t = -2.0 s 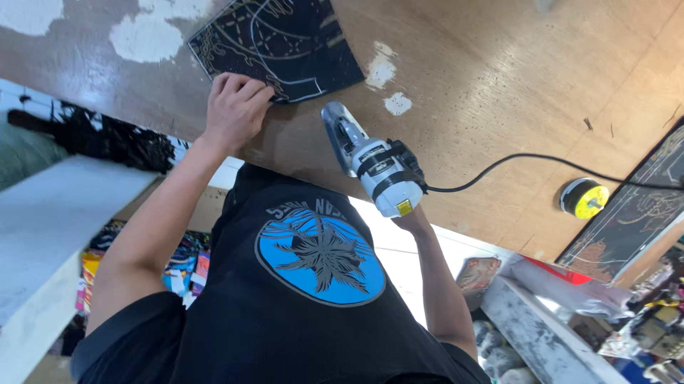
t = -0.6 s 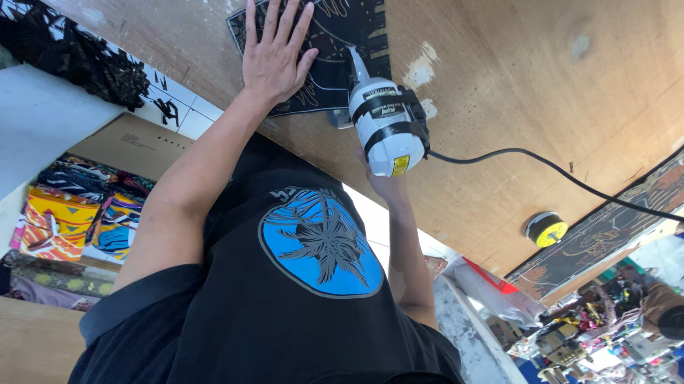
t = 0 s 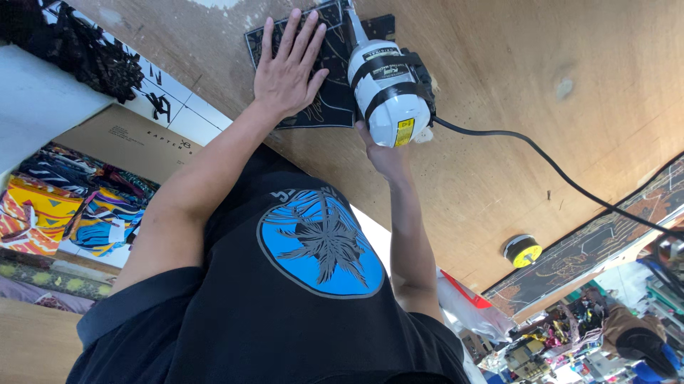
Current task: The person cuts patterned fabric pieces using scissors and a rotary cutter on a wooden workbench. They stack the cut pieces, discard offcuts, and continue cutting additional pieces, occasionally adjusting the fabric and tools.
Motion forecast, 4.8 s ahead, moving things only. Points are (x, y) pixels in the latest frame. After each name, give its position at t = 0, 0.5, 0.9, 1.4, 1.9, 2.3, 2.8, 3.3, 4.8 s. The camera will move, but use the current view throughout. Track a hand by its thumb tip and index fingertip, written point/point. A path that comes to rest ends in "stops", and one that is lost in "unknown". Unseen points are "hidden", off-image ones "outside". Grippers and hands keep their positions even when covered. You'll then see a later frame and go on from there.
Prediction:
electric rotary fabric cutter: (387, 87) (387, 21) outside (454, 4) (450, 102) (430, 137) (404, 173) (400, 175) (385, 171)
black patterned fabric panel: (310, 69) (309, 67) (304, 60) (296, 56) (296, 56) (301, 57) (293, 69) (333, 63) (339, 81)
black fabric offcut strip: (377, 28) (377, 66) (377, 91) (383, 145) (106, 103) hidden hidden hidden hidden
left hand: (327, 70)/(317, 25) (326, 70)/(319, 22) (376, 110)/(373, 49) (363, 154)/(374, 152) (112, 118)/(86, 87) (279, 38)/(269, 6) (306, 32)/(316, 13) (323, 124)/(322, 103) (315, 71)/(320, 49)
right hand: (358, 122)/(367, 107) (353, 71)/(359, 68) outside (420, 51)/(434, 35) (416, 134)/(419, 141) (398, 163)/(401, 176) (377, 192)/(380, 205) (379, 197)/(382, 205) (386, 207)/(388, 190)

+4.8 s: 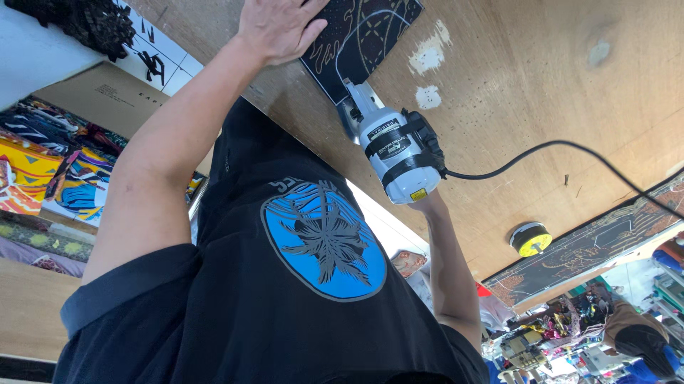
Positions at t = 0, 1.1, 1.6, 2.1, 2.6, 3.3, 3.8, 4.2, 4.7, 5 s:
electric rotary fabric cutter: (395, 149) (344, 156) (328, 143) (335, 129) (349, 193) (402, 187) (382, 180) (358, 172) (351, 168) (357, 160)
black patterned fabric panel: (347, 37) (344, 34) (336, 38) (335, 34) (338, 36) (301, 14) (306, 18) (308, 16) (310, 24) (312, 24)
left hand: (319, 24)/outside (314, 35)/outside (305, 41)/outside (307, 39)/outside (306, 38)/outside (274, 86)/(316, 82) (276, 63)/(292, 55) (294, 74)/(299, 48) (281, 62)/(287, 11) (281, 61)/(288, 10)
right hand: (394, 189)/(397, 171) (308, 170)/(317, 166) (282, 144)/(279, 169) (285, 128)/(277, 150) (323, 209)/(327, 210) (371, 202)/(372, 216) (359, 202)/(368, 195) (342, 208)/(348, 193) (319, 184)/(326, 180) (324, 178)/(330, 175)

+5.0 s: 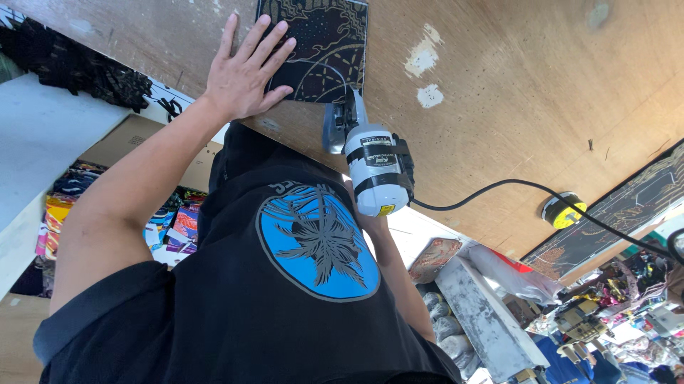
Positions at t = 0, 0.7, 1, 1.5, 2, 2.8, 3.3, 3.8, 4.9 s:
electric rotary fabric cutter: (375, 163) (392, 145) (401, 134) (408, 114) (393, 104) (411, 155) (474, 55) (498, 19) (498, 19)
black patterned fabric panel: (312, 48) (317, 45) (319, 45) (316, 37) (318, 31) (313, 45) (301, 55) (312, 44) (72, 82)
rounded black fabric offcut: hidden hidden hidden hidden hidden (291, 101) (291, 101) (291, 101) (294, 80)
left hand: (289, 87)/(289, 40) (287, 86)/(297, 36) (287, 85)/(295, 29) (287, 82)/(288, 14) (286, 81)/(284, 9) (282, 89)/(285, 28) (286, 41)/outside (282, 33)/outside (79, 125)/(55, 129)
right hand: (347, 185)/(351, 182) (382, 181)/(384, 166) (399, 173)/(402, 154) (413, 154)/(413, 127) (401, 146)/(400, 121) (385, 179)/(384, 185) (449, 75)/(438, 87) (365, 143)/(392, 135) (296, 114)/(320, 80)

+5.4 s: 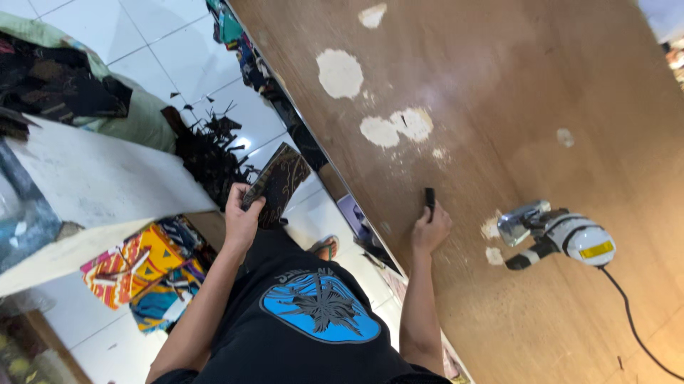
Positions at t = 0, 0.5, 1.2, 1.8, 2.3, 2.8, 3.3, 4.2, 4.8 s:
black patterned fabric panel: (278, 183) (203, 127) outside outside outside outside stops
left hand: (262, 198)/(253, 196) (196, 146)/(186, 137) (160, 16)/(174, 11) outside outside outside outside outside outside
right hand: (426, 206)/(435, 196) (261, 130)/(266, 117) (228, 12)/(225, 7) outside outside outside outside outside outside

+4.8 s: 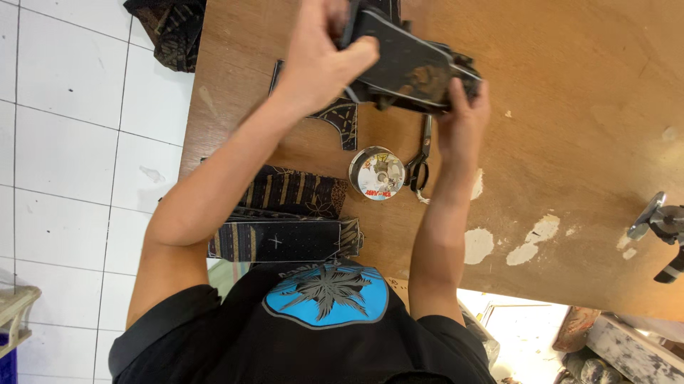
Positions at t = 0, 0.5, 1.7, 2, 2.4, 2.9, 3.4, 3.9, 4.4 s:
black patterned fabric panel: (329, 115) (329, 115) (314, 119) (315, 120) (311, 125) (365, 63) (351, 51) (329, 42) (317, 43)
stack of long narrow fabric pieces: (408, 66) (351, 99) (315, 94) (315, 93) (307, 99) (370, 32) (359, 20) (339, 4) (334, 8)
pocket-shaped black fabric pieces: (383, 11) (383, 11) (383, 11) (383, 11) (383, 11) (383, 11) (387, 59) (351, 50) (327, 41)
left hand: (370, 44)/(346, 16) (289, 85)/(273, 50) (277, 88)/(263, 92) (285, 86)/(279, 92) (277, 100)/(273, 96) (321, 22)/(315, 9) (257, 77)/(241, 53) (259, 85)/(246, 60) (260, 83)/(247, 57)
right hand: (454, 81)/(459, 76) (406, 102)/(416, 94) (350, 107)/(364, 103) (349, 103)/(364, 97) (343, 115)/(357, 108) (413, 44)/(435, 26) (382, 60)/(423, 26) (382, 31)/(394, 33) (353, 31)/outside

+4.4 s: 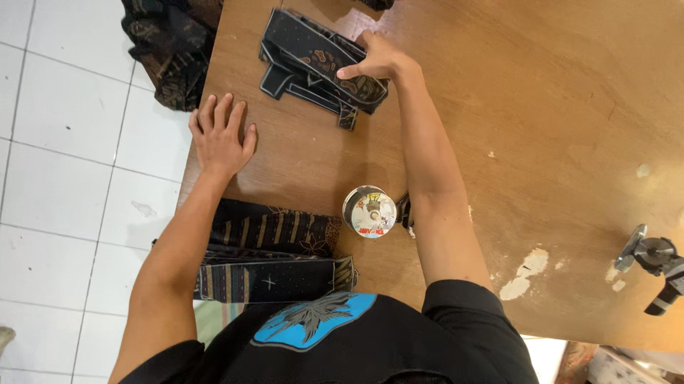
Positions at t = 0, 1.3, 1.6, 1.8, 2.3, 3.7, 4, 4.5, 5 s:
black patterned fabric panel: (308, 91) hidden hidden hidden hidden hidden outside (371, 43) (370, 39)
stack of long narrow fabric pieces: (324, 59) hidden hidden hidden hidden outside (385, 10) (381, 85) (381, 89)
pocket-shaped black fabric pieces: (314, 98) hidden hidden hidden hidden hidden (352, 12) (354, 72) (350, 70)
stack of large patterned fabric panels: (374, 3) (374, 3) (374, 3) (374, 3) (374, 3) outside (370, 8) (385, 67) (381, 64)
black tailor's scissors: (404, 208) (404, 208) (404, 208) (404, 208) (420, 202) (483, 194) stops
left hand: (253, 124)/(242, 101) (253, 130)/(242, 106) (253, 127)/(242, 104) (252, 125)/(242, 101) (251, 122)/(240, 95) (257, 130)/(248, 106) (255, 127)/(246, 108) (315, 71)/(305, 59) (339, 56)/(321, 50)

